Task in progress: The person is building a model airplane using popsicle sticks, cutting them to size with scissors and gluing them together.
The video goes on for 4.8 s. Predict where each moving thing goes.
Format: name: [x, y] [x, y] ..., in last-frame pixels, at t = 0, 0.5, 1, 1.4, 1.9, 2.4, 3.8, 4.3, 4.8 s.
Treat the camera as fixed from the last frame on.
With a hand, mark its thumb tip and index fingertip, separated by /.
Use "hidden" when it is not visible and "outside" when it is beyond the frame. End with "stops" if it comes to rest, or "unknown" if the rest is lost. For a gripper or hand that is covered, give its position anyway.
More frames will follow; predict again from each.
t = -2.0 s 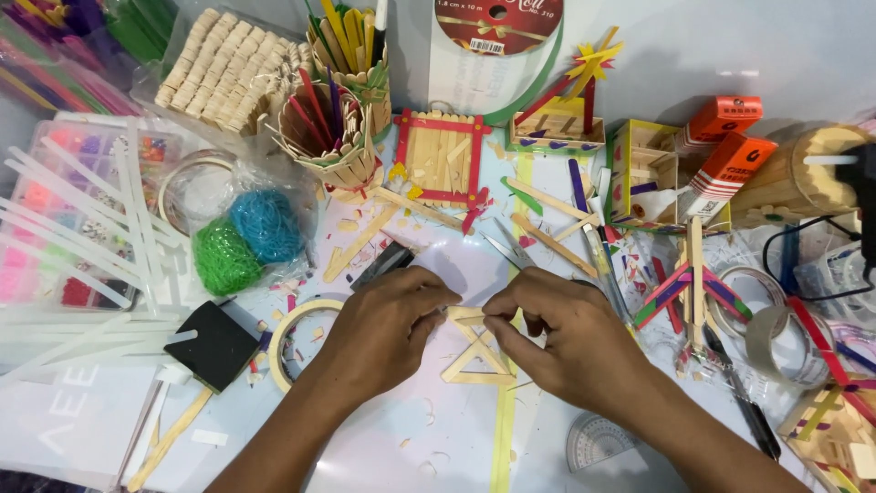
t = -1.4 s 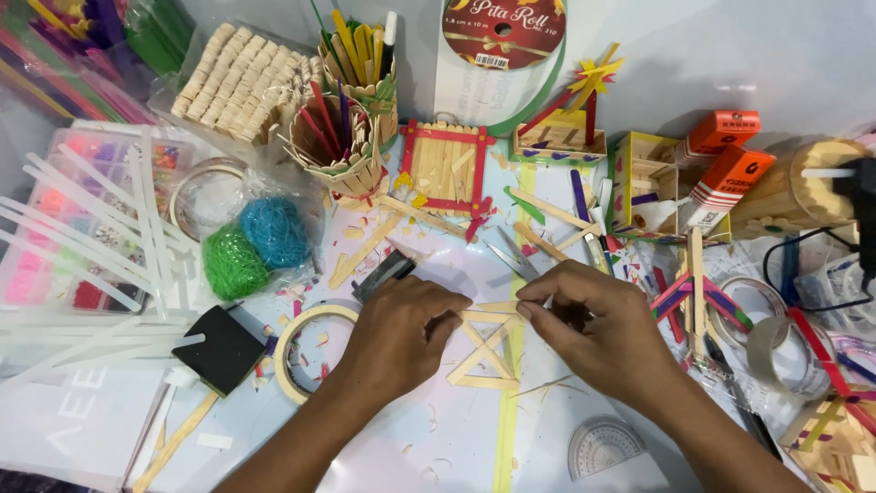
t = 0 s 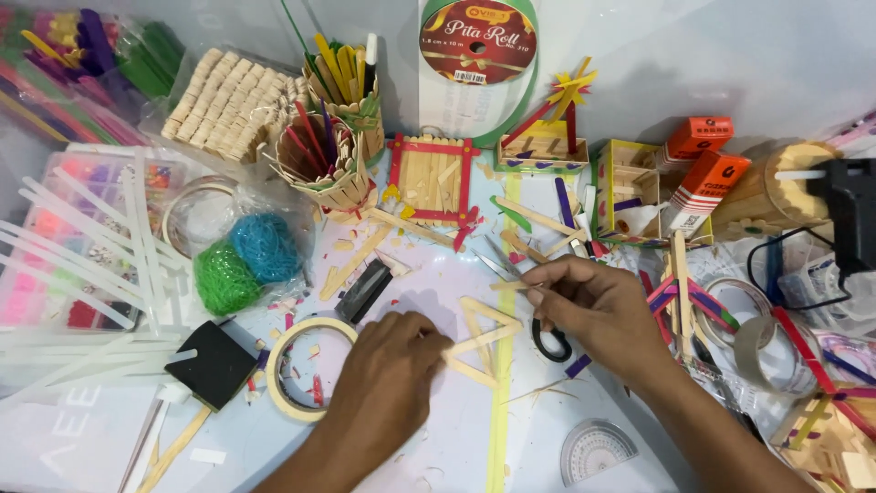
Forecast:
short popsicle stick piece: [512, 285] [548, 262] [550, 267] [513, 291] [498, 288] [489, 314] [486, 324] stops
left hand: [433, 360]/[448, 345] [483, 369]/[457, 297] [438, 348]/[461, 275] [517, 306]/[515, 281] [504, 298]/[506, 300] [468, 351]/[468, 254] [489, 326]/[494, 275] stops
right hand: [531, 298]/[524, 285] [569, 280]/[564, 262] [576, 287]/[569, 274] [532, 298]/[526, 294] [517, 310]/[506, 297] [502, 321]/[499, 315] [506, 336]/[501, 320] [505, 335]/[501, 320] [498, 328]/[492, 317]

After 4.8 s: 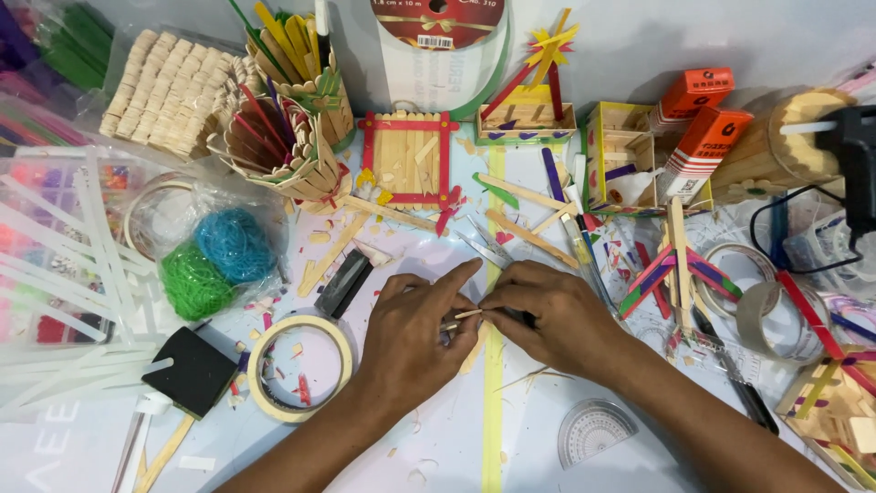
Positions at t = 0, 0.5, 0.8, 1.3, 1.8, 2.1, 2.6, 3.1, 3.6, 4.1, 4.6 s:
left hand: [476, 315]/[478, 264] [468, 320]/[479, 260] [473, 316]/[479, 262] [472, 313]/[483, 261] [470, 313]/[488, 261] [468, 310]/[483, 258] [456, 315]/[467, 247] [459, 315]/[466, 246] [469, 312]/[468, 312] [474, 308]/[470, 313] [472, 308]/[468, 320]

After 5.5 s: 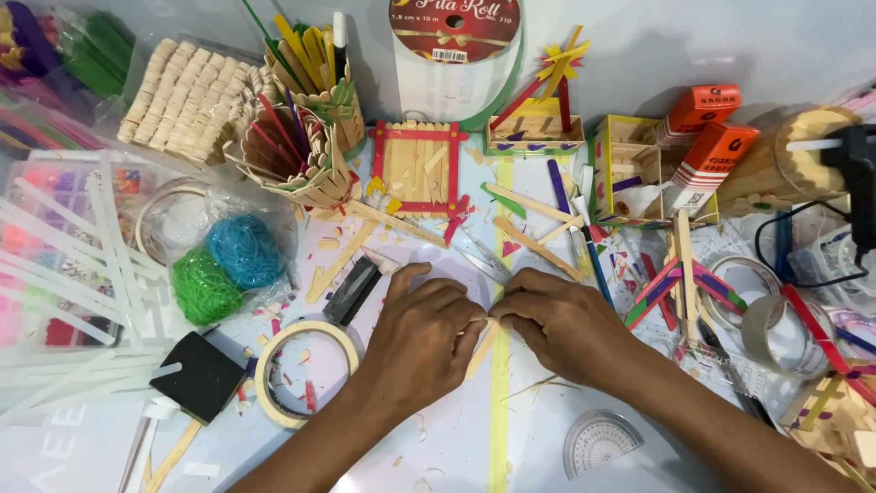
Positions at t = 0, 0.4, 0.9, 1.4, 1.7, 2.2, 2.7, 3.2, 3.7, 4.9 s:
short popsicle stick piece: [482, 319] [483, 319] [483, 320] [485, 319] [486, 320] [485, 320] [487, 317] [492, 325] [500, 358] [497, 313]
small white glue bottle: [638, 200] [638, 200] [638, 200] [638, 200] [641, 198] [653, 197] [618, 248] [551, 311] [590, 348] [552, 350]
left hand: [477, 318]/[477, 327] [479, 317]/[477, 326] [479, 318]/[477, 327] [472, 321]/[474, 330] [472, 321]/[474, 330] [475, 321]/[476, 327] [479, 318]/[477, 325] [487, 322]/[476, 336] [497, 356]/[477, 377] [483, 311]/[481, 318]
right hand: [505, 314]/[491, 314] [506, 314]/[492, 314] [501, 319]/[491, 312] [646, 199]/[710, 153] [633, 198]/[650, 185] [655, 195]/[682, 192] [616, 259]/[639, 237] [554, 337]/[559, 299] [606, 379]/[617, 343] [543, 361]/[547, 336]

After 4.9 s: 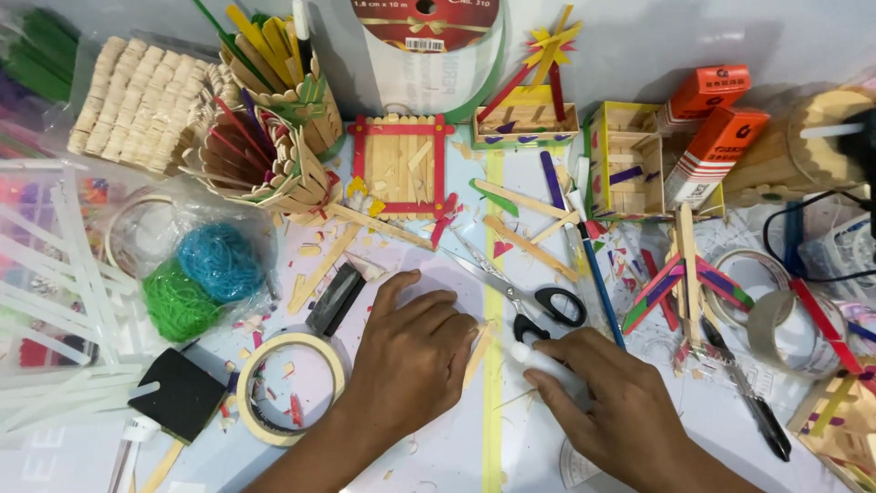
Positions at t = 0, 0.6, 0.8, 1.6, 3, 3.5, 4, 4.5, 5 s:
small white glue bottle: [542, 366] [538, 364] [537, 364] [550, 359] [547, 352] [544, 351] [566, 325] [574, 318] [581, 304]
right hand: [534, 377]/[538, 349] [523, 373]/[528, 346] [524, 372]/[527, 349] [538, 368]/[539, 343] [537, 361]/[538, 338] [533, 360]/[535, 339] [563, 331]/[567, 312] [589, 317]/[559, 293] [593, 319]/[560, 284]

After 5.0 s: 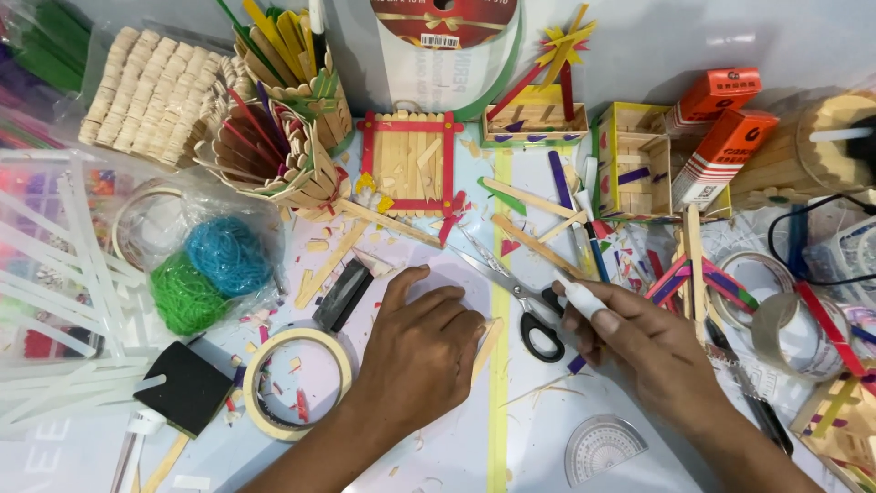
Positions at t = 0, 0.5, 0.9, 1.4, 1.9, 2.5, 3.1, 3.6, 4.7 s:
small white glue bottle: [587, 304] [587, 329] [553, 359] [537, 367] [538, 366] [636, 259] [653, 188] [653, 197] [653, 197]
right hand: [600, 319]/[566, 284] [586, 340]/[569, 319] [546, 378]/[543, 344] [522, 375]/[522, 351] [524, 374]/[521, 351] [631, 279]/[638, 257] [642, 189]/[674, 170] [660, 174]/[714, 144] [491, 324]/[491, 321]

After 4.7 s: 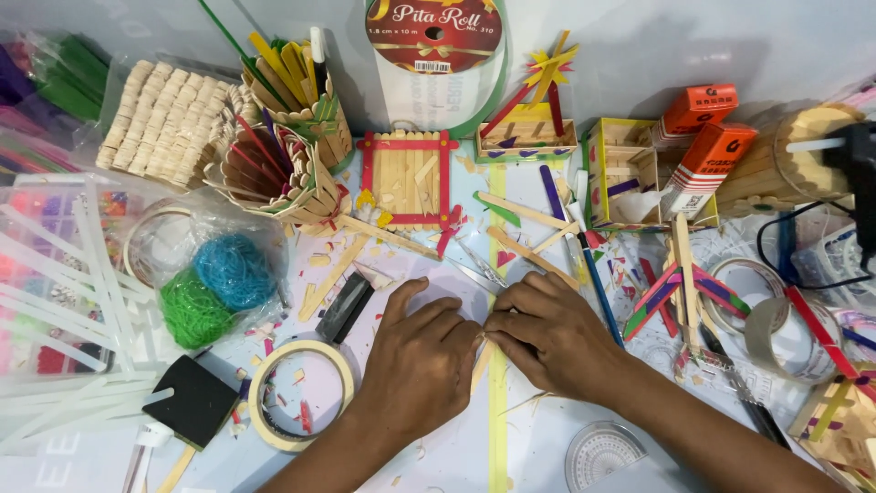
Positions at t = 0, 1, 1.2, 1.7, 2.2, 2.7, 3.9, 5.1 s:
crossed popsicle stick frame: [482, 363] [482, 363] [482, 363] [482, 363] [482, 363] [482, 363] [452, 349] [453, 350]
short popsicle stick piece: [483, 333] [482, 334] [482, 335] [483, 336] [482, 334] [481, 336] [459, 345] [456, 346]
left hand: [472, 333]/[470, 341] [475, 334]/[469, 344] [476, 333]/[469, 343] [476, 334]/[469, 341] [475, 334]/[471, 341] [475, 334]/[471, 341] [435, 357]/[429, 360] [425, 354]/[456, 341]

